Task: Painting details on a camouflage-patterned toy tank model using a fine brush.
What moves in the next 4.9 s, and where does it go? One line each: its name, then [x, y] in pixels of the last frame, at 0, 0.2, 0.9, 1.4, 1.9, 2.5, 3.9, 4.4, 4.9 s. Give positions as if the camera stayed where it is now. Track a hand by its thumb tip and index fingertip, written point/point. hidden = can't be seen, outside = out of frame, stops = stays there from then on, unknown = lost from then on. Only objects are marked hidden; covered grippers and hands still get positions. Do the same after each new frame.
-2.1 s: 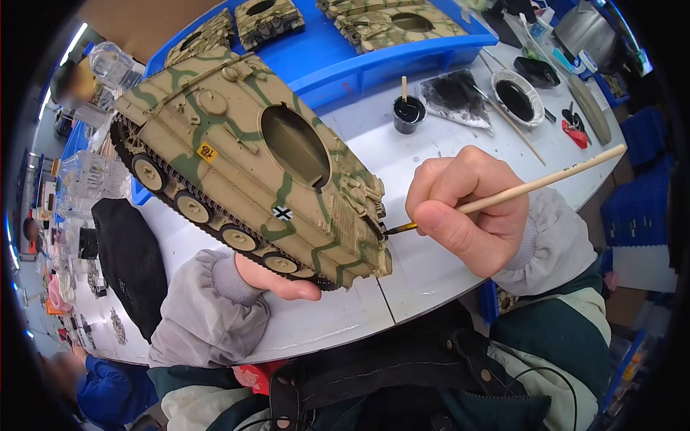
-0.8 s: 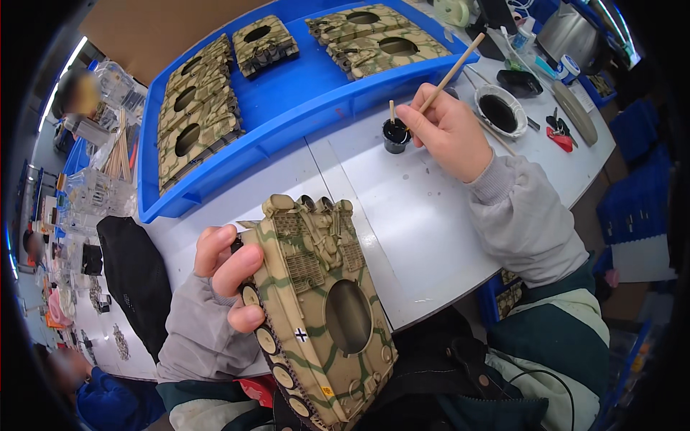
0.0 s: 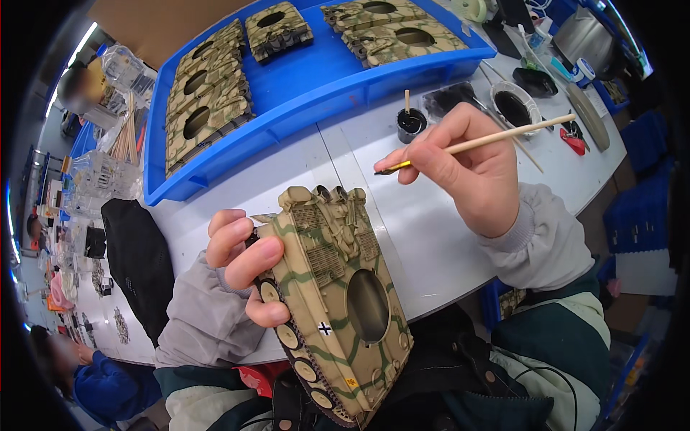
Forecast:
fine wooden-handled paintbrush: [475, 142] [470, 168] [469, 189] [471, 184] [471, 180] [465, 175] [468, 186] stops
left hand: [308, 298]/[279, 322] [316, 308]/[288, 338] [323, 316]/[288, 352] [322, 317]/[286, 350] [322, 317]/[286, 350] [322, 314]/[287, 345] [320, 323]/[286, 348] unknown
right hand: [415, 151]/[425, 151] [406, 190]/[413, 189] [401, 214]/[413, 208] [397, 210]/[409, 203] [397, 201]/[408, 198] [402, 198]/[415, 196] [399, 219]/[414, 211] [397, 218]/[416, 213] [402, 210]/[414, 207]

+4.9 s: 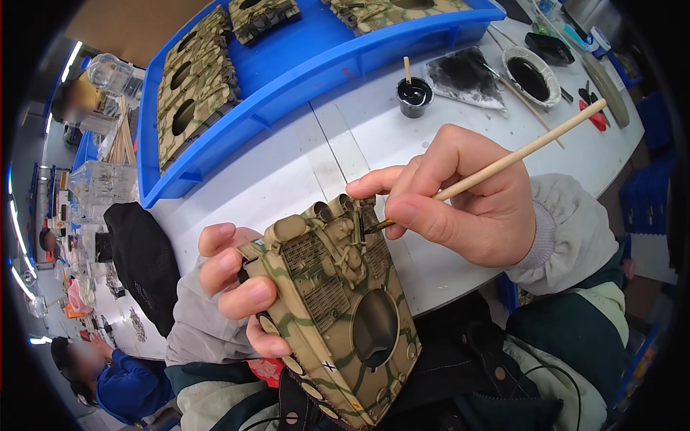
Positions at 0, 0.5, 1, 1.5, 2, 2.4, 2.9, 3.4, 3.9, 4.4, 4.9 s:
fine wooden-handled paintbrush: [487, 171] [486, 159] [486, 161] [488, 157] [488, 158] [488, 158] [487, 157] [510, 203] [509, 216] stops
left hand: [324, 324]/[279, 362] [325, 324]/[282, 357] [324, 324]/[281, 359] [322, 322]/[279, 358] [321, 326]/[278, 359] [320, 325]/[276, 358] [317, 326]/[277, 359] [312, 346]/[260, 356] [309, 358]/[275, 370] [312, 358]/[279, 375] [311, 351]/[268, 360]
right hand: [402, 203]/[416, 198] [401, 190]/[415, 185] [399, 190]/[413, 185] [400, 189]/[413, 181] [400, 190]/[417, 186] [402, 188]/[416, 184] [399, 190]/[416, 185] [422, 218]/[423, 209] [409, 234]/[409, 219] [403, 234]/[403, 219] [409, 228]/[414, 220]

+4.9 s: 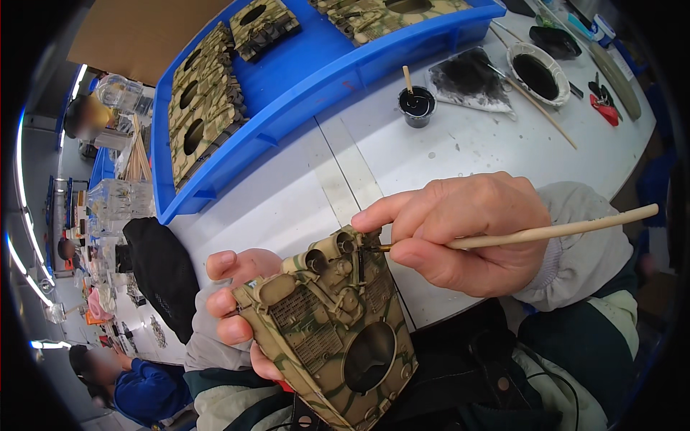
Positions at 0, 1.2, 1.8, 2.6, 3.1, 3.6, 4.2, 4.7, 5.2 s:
camouflage toy tank hull: [332, 328] [332, 329] [329, 321] [334, 326] [335, 326] [340, 326] [342, 321] stops
fine wooden-handled paintbrush: [512, 238] [512, 248] [493, 132] [464, 41] [471, 41] [487, 157] [497, 202] [502, 205] [507, 202]
left hand: [319, 361]/[273, 371] [325, 362]/[274, 369] [307, 343]/[266, 348] [317, 320]/[282, 347] [321, 316]/[286, 340] [333, 322]/[299, 354] [339, 337]/[298, 363] [338, 338]/[302, 363] [340, 332]/[301, 363]
right hand: [404, 250]/[408, 244] [400, 251]/[409, 246] [434, 141]/[445, 145] [416, 73]/[438, 87] [419, 69]/[441, 83] [402, 192]/[421, 192] [394, 235]/[421, 232] [392, 238]/[418, 231] [394, 230]/[419, 227]

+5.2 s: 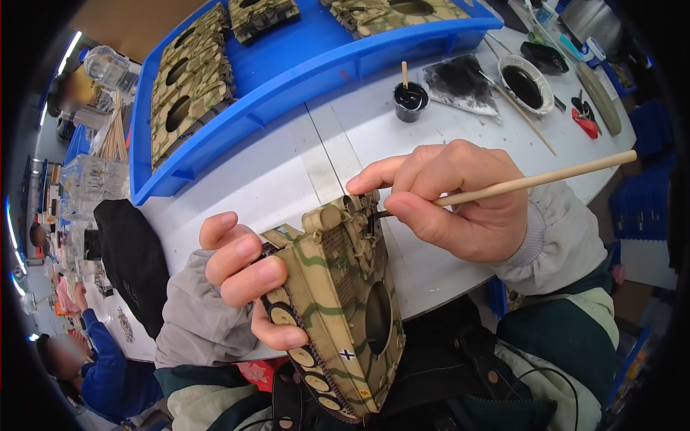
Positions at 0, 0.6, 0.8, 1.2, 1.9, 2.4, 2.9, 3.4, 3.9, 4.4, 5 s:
camouflage toy tank hull: [337, 305] [337, 306] [338, 306] [339, 306] [325, 315] [326, 312] [325, 314] [325, 313] [325, 314] [329, 316] [331, 314]
fine wooden-handled paintbrush: [505, 187] [506, 185] [505, 187] [502, 185] [504, 194] [506, 206] [504, 206] [505, 204] [505, 204] [514, 208] [514, 213]
right hand: [394, 210]/[419, 209] [395, 210]/[423, 209] [396, 216]/[424, 214] [396, 221]/[424, 215] [414, 231]/[438, 221] [405, 240]/[426, 243] [405, 242]/[425, 247] [407, 240]/[427, 240] [410, 235]/[435, 235] [410, 225]/[434, 225] [398, 237]/[428, 235]

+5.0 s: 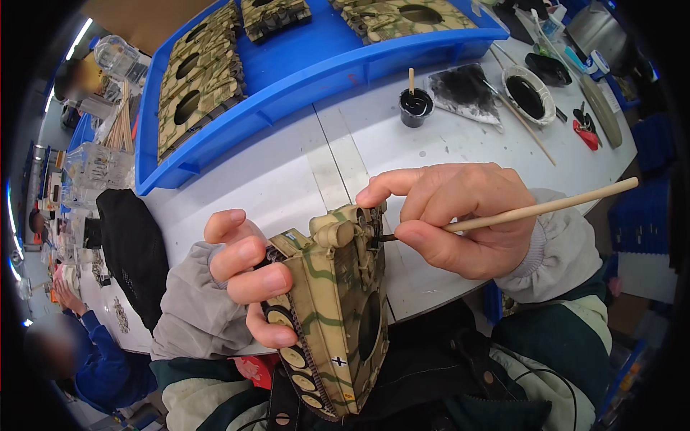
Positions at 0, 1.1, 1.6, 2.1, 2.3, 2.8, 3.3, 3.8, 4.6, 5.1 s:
fine wooden-handled paintbrush: [510, 215] [513, 217] [514, 217] [516, 218] [512, 216] [512, 221] [514, 229] stops
right hand: [399, 234]/[428, 233] [401, 231]/[427, 230] [402, 228]/[429, 227] [399, 223]/[429, 226] [397, 220]/[428, 223] [396, 221]/[430, 224] [397, 222]/[432, 229] [399, 222]/[434, 227] [404, 217]/[423, 228] [398, 222]/[431, 225]

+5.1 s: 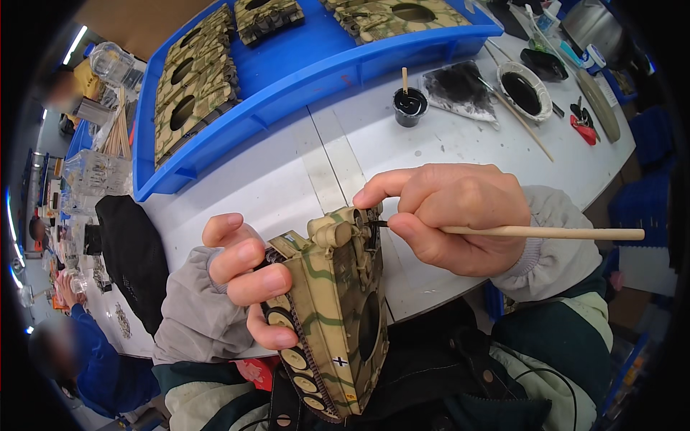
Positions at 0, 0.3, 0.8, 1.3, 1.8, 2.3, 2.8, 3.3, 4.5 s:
camouflage toy tank hull: [330, 311] [331, 311] [331, 310] [327, 308] [206, 261] [221, 163] [241, 159] [253, 154] [250, 156]
fine wooden-handled paintbrush: [510, 231] [509, 234] [510, 234] [497, 149] [495, 72] [475, 61] [469, 63] [493, 149] [496, 196]
right hand: [392, 226]/[425, 228] [391, 229]/[424, 228] [394, 227]/[425, 228] [435, 156]/[451, 167] [441, 63]/[453, 85] [419, 76]/[438, 94] [416, 82]/[434, 97] [427, 142]/[441, 149] [394, 213]/[413, 211]

